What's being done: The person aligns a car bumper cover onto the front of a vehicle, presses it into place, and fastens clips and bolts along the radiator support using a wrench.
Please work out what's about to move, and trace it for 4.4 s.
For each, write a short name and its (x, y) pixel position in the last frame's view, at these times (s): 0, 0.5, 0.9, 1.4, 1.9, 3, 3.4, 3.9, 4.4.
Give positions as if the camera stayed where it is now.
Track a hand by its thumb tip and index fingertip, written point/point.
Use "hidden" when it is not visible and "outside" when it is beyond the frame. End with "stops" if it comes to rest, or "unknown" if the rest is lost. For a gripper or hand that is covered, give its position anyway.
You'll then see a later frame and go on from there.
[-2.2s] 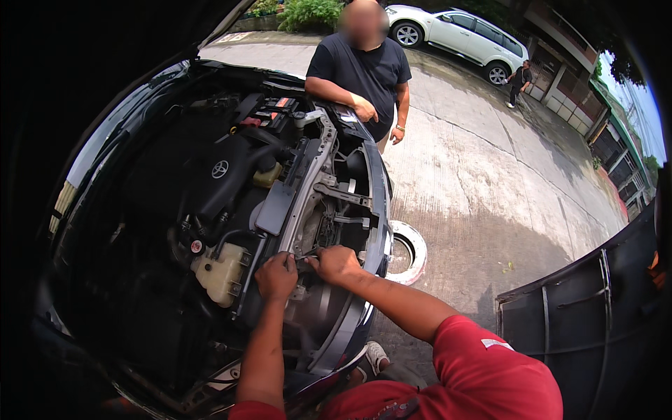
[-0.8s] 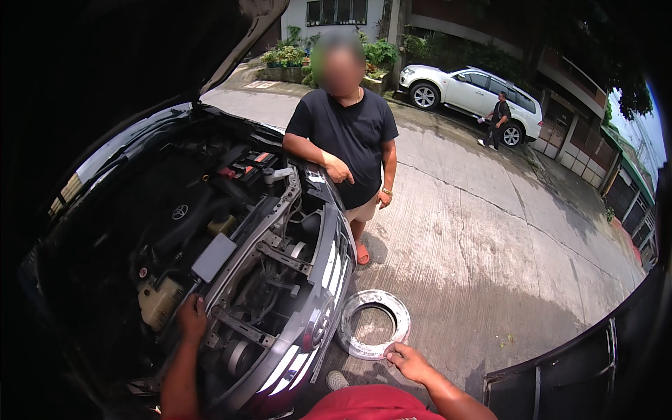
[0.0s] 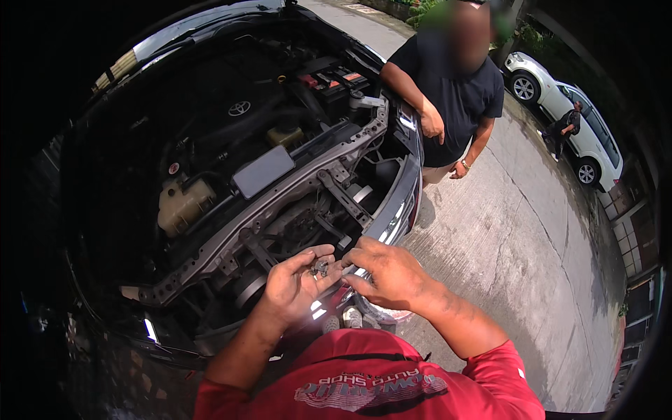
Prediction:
small metal bolt: (318, 272) (332, 248) (342, 194) (330, 165) hidden hidden hidden hidden hidden
left hand: (308, 253)/(328, 251) (320, 236)/(339, 233) (332, 218)/(343, 222) (315, 205)/(317, 191) (316, 203)/(317, 192) (318, 203)/(316, 193) (316, 201)/(314, 196) stops
right hand: (350, 280)/(351, 264) (338, 248)/(337, 236) (340, 198)/(343, 195) (328, 163)/(328, 166) (319, 174)/(322, 169) stops

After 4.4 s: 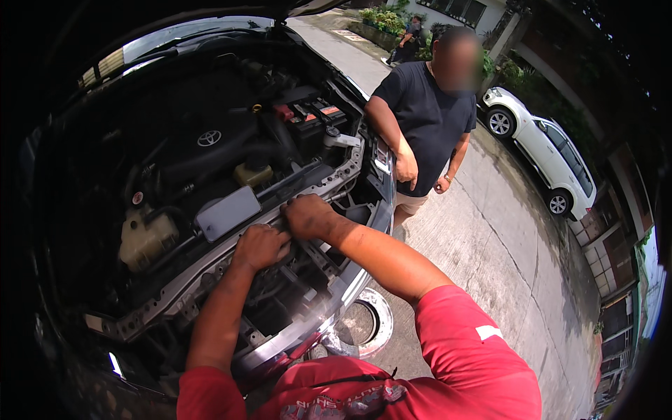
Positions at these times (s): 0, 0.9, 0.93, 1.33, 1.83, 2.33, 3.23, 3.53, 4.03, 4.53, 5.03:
L-shaped metal socket wrench: hidden hidden hidden (295, 194) (293, 211) (290, 208) (292, 202) (292, 203) stops
left hand: (286, 246)/(283, 240) (289, 247)/(289, 236) (288, 247)/(288, 237) (289, 248)/(289, 236) (292, 230)/(283, 216) (295, 216)/(285, 213) (297, 215)/(289, 209) stops
right hand: (294, 221)/(295, 216) (296, 214)/(300, 212) (296, 215)/(300, 212) (292, 198)/(293, 194) (293, 175)/(289, 173) (293, 196)/(283, 183) (293, 190)/(298, 182) (296, 203)/(307, 191) (293, 197)/(303, 185) (293, 201)/(302, 192) (297, 197)/(312, 187)

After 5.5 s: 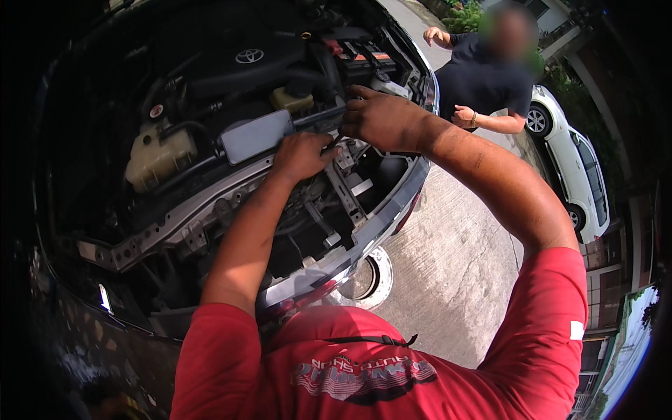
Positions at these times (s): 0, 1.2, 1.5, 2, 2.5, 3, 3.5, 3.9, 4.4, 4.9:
L-shaped metal socket wrench: (335, 141) (325, 144) (327, 141) (323, 145) (325, 144) (311, 140) (312, 137) (312, 139) (310, 140) (323, 141)
left hand: (339, 151)/(329, 144) (333, 151)/(325, 143) (333, 153)/(325, 144) (328, 152)/(321, 144) (326, 151)/(320, 144) (322, 150)/(315, 144) (317, 148)/(309, 142) (319, 150)/(312, 142) (317, 150)/(310, 145) (326, 149)/(320, 141)
right hand: (359, 133)/(346, 129) (335, 133)/(340, 123) (333, 125)/(340, 116) (328, 137)/(338, 128) (325, 121)/(339, 121) (405, 103)/(412, 102) (322, 136)/(314, 122) (316, 108)/(321, 114) (322, 137)/(330, 119) (329, 109)/(329, 117)

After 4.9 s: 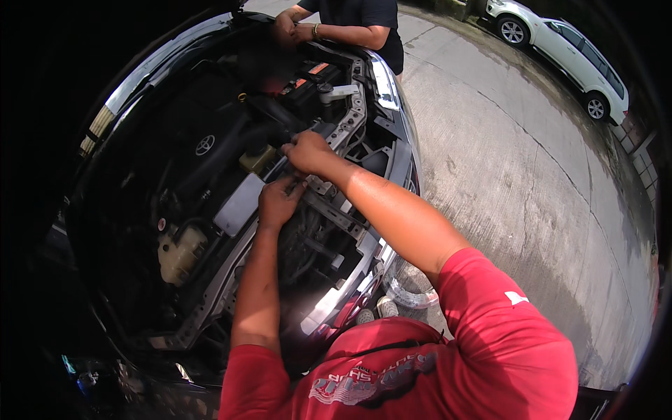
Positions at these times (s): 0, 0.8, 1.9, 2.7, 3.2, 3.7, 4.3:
L-shaped metal socket wrench: (295, 181) (288, 188) (287, 187) (280, 186) (273, 191) stops
left hand: (302, 185)/(296, 180) (303, 186)/(294, 185) (298, 188)/(293, 182) (290, 188)/(289, 186) (283, 190)/(282, 189) stops
right hand: (280, 154)/(287, 159) (282, 175)/(288, 167) (272, 163)/(285, 154) (448, 211)/(441, 211) (434, 187)/(429, 192) (409, 90)/(396, 88) (352, 50)/(343, 57)

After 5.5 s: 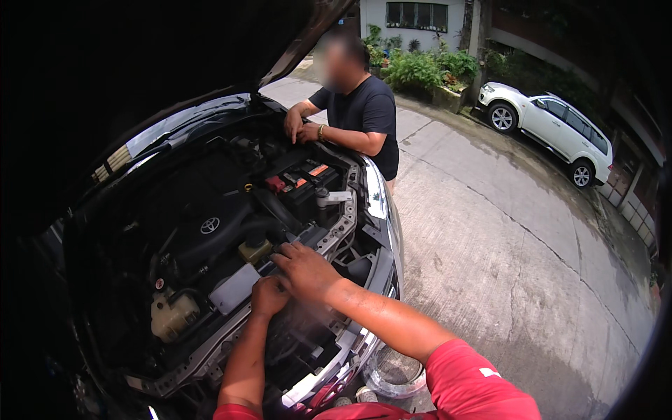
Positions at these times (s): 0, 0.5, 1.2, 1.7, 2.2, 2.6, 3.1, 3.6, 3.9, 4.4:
L-shaped metal socket wrench: (281, 281) (288, 280) stops
right hand: (283, 278)/(275, 256) (285, 270)/(290, 258) (279, 254)/(292, 254) (283, 277)/(289, 264) (284, 262)/(290, 251) (288, 277)/(286, 263) (284, 268)/(290, 253) (284, 275)/(288, 260) (292, 279)/(281, 265) (289, 275)/(277, 265)

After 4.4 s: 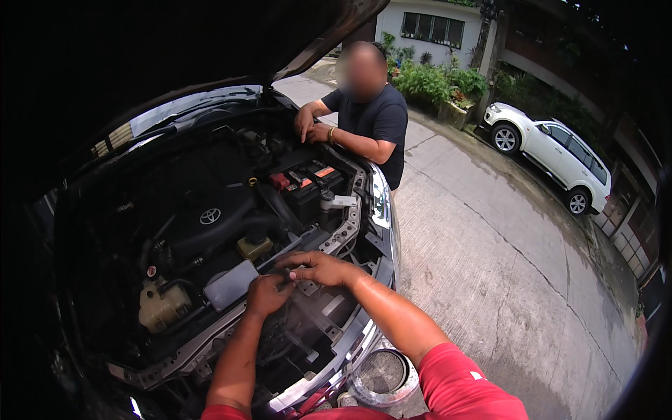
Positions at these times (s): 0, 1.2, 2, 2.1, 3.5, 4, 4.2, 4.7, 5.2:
L-shaped metal socket wrench: (288, 275) (284, 277) (287, 275) (287, 274) (307, 289) (296, 294) (306, 287) (337, 342) outside
left hand: (293, 285)/(287, 279) (297, 290)/(289, 281) (281, 268)/(282, 263) (281, 268)/(282, 263) (284, 268)/(285, 265) (286, 266)/(286, 264) (264, 278)/(268, 273) (225, 416)/(224, 405) outside/(227, 411)
right hand: (290, 276)/(278, 264) (285, 278)/(279, 269) (297, 288)/(293, 282) (297, 287)/(293, 282) (317, 296)/(321, 295) (300, 301)/(299, 307) (305, 298)/(302, 303) (339, 353)/(340, 349) outside/(226, 418)

